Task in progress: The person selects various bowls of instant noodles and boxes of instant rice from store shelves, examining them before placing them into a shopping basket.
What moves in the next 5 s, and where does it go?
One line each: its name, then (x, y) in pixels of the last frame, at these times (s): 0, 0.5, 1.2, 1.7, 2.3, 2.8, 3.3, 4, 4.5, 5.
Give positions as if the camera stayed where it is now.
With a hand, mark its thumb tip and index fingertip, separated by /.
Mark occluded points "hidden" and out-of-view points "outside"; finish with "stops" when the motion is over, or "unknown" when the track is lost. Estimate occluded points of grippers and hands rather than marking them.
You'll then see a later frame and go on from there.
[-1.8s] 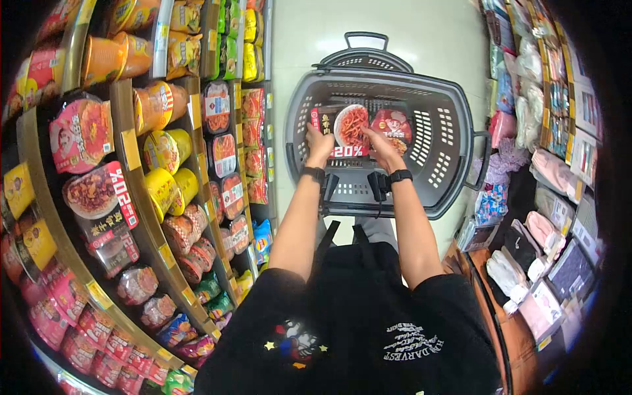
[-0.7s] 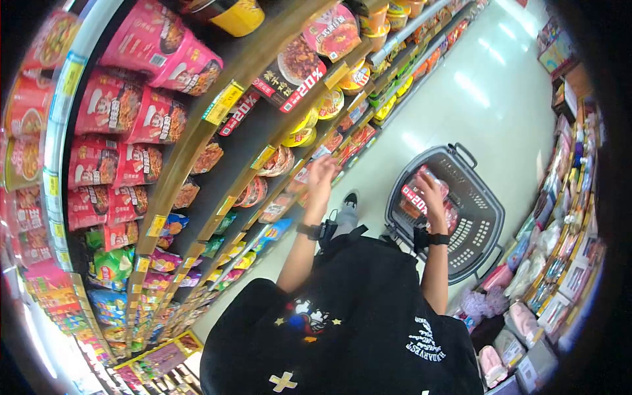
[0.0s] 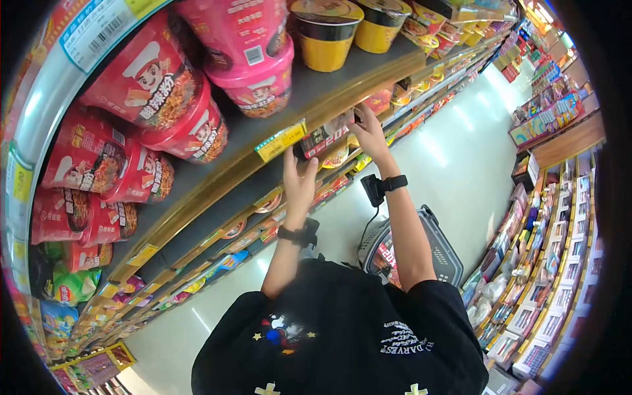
black instant rice box with spicy chicken picture: (327, 135) (321, 143) (392, 211) (410, 253) (406, 245) (431, 211) stops
left hand: (316, 159)/(292, 139) (304, 169)/(284, 151) (381, 220)/(375, 200) (414, 246)/(409, 233) (411, 242)/(406, 228) (407, 273)/(409, 267) (366, 257)/(356, 261) (403, 274)/(400, 270) (385, 208)/(382, 199) (365, 114)/(347, 98)
right hand: (349, 123)/(356, 99) (349, 130)/(351, 104) (420, 230)/(428, 216) (429, 268)/(429, 264) (421, 255)/(419, 253) (439, 256)/(438, 251) (443, 232)/(441, 222) (451, 240)/(444, 229) (435, 169)/(426, 158) (405, 109)/(402, 101)

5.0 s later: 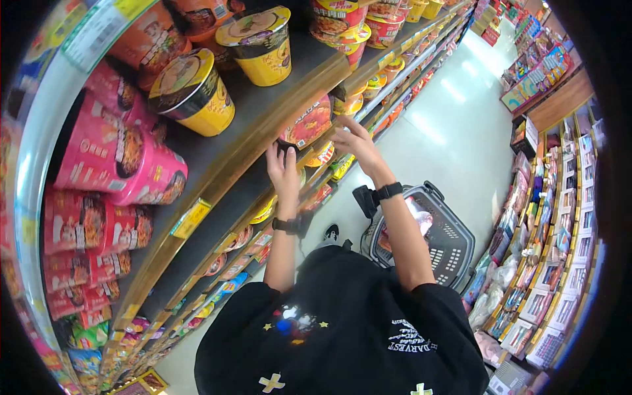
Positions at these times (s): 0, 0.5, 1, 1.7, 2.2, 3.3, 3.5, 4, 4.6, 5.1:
pink claypot rice bowl with cartoon chef: (306, 122) (304, 136) (353, 195) (444, 254) (439, 255) (435, 246) (439, 247) (449, 244) (356, 174) (309, 135)
left hand: (290, 151)/(271, 136) (288, 162)/(272, 149) (334, 212)/(326, 206) (448, 248)/(444, 243) (432, 250)/(430, 240) (434, 243)/(429, 230) (440, 249)/(435, 232) (439, 255)/(430, 234) (345, 217)/(317, 201) (299, 166)/(273, 153)
right hand: (339, 131)/(340, 117) (324, 135)/(335, 124) (377, 203)/(387, 195) (445, 270)/(442, 269) (444, 270)/(443, 270) (442, 253)/(443, 257) (447, 253)/(447, 256) (458, 254)/(467, 246) (391, 184)/(399, 159) (337, 125)/(341, 102)

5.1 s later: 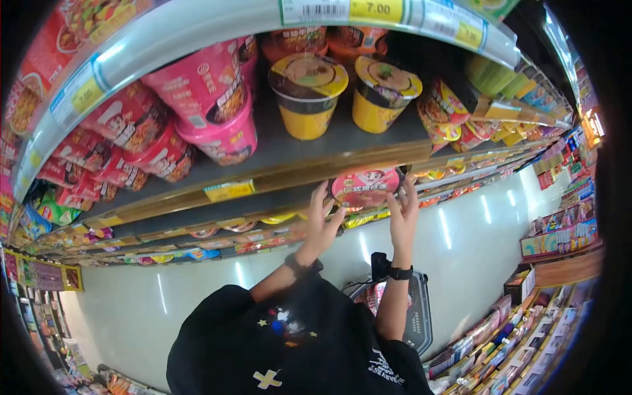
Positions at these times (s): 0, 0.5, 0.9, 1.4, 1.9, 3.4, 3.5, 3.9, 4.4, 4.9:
pink claypot rice bowl with cartoon chef: (364, 188) (359, 173) (355, 163) (351, 152) stops
noodle bowl with red and teal lid: (203, 223) (203, 223) (203, 223) (203, 223) (203, 223) (203, 223) (203, 223) (203, 229) (200, 234) (206, 299)
left hand: (341, 207)/(327, 183) (344, 175)/(341, 169) (344, 175)/(342, 167) (342, 260)/(340, 242) (307, 347)/(304, 333) (197, 317)/(197, 310) (194, 303)/(194, 294) (186, 237)/(185, 235) (187, 245)/(189, 245) (195, 322)/(196, 320)
right hand: (391, 195)/(405, 178) (373, 161)/(374, 161) (363, 166)/(364, 165) (363, 225)/(362, 213) (335, 309)/(336, 298) (220, 302)/(224, 294) (212, 279)/(217, 271) (200, 224)/(204, 223) (201, 243)/(203, 243) (210, 321)/(215, 321)

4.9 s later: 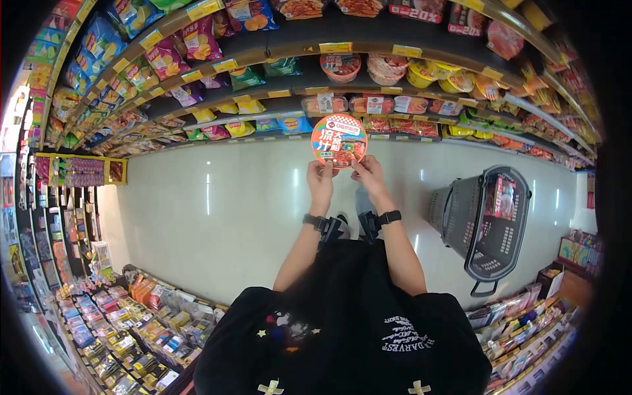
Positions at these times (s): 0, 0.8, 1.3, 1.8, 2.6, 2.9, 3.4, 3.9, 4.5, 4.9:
noodle bowl with red and teal lid: (339, 141) (488, 218) (490, 240) (476, 230) (471, 233) stops
gray plastic shopping basket: (487, 223) (487, 223) (487, 223) (482, 222) (491, 224) (485, 225) (466, 229) (456, 228) stops
left hand: (329, 161)/(327, 161) (494, 226)/(490, 222) (497, 247)/(492, 238) (478, 259)/(480, 245) (423, 222)/(420, 209) (364, 233)/(360, 222) (346, 222)/(342, 207) (358, 173)/(353, 158) (378, 66)/(374, 64) (381, 62)/(379, 62)
right hand: (354, 160)/(357, 163) (501, 242)/(499, 239) (495, 254)/(493, 255) (479, 239)/(479, 239) (467, 233)/(478, 224) (463, 235)/(473, 226) (437, 244)/(446, 235) (427, 212)/(441, 201) (401, 65)/(407, 69) (397, 71)/(406, 71)

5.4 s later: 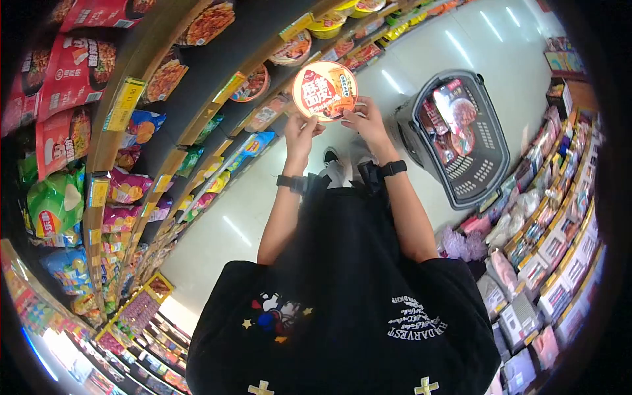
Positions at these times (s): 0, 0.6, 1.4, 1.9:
noodle bowl with cream and orange lid: (325, 91) (414, 101) (478, 150) (473, 144)
left hand: (314, 116)/(312, 115) (407, 121)/(400, 117) (485, 150)/(478, 144) (478, 157)/(479, 148)
right hand: (344, 111)/(353, 99) (435, 131)/(439, 118) (484, 168)/(484, 167) (476, 158)/(476, 158)

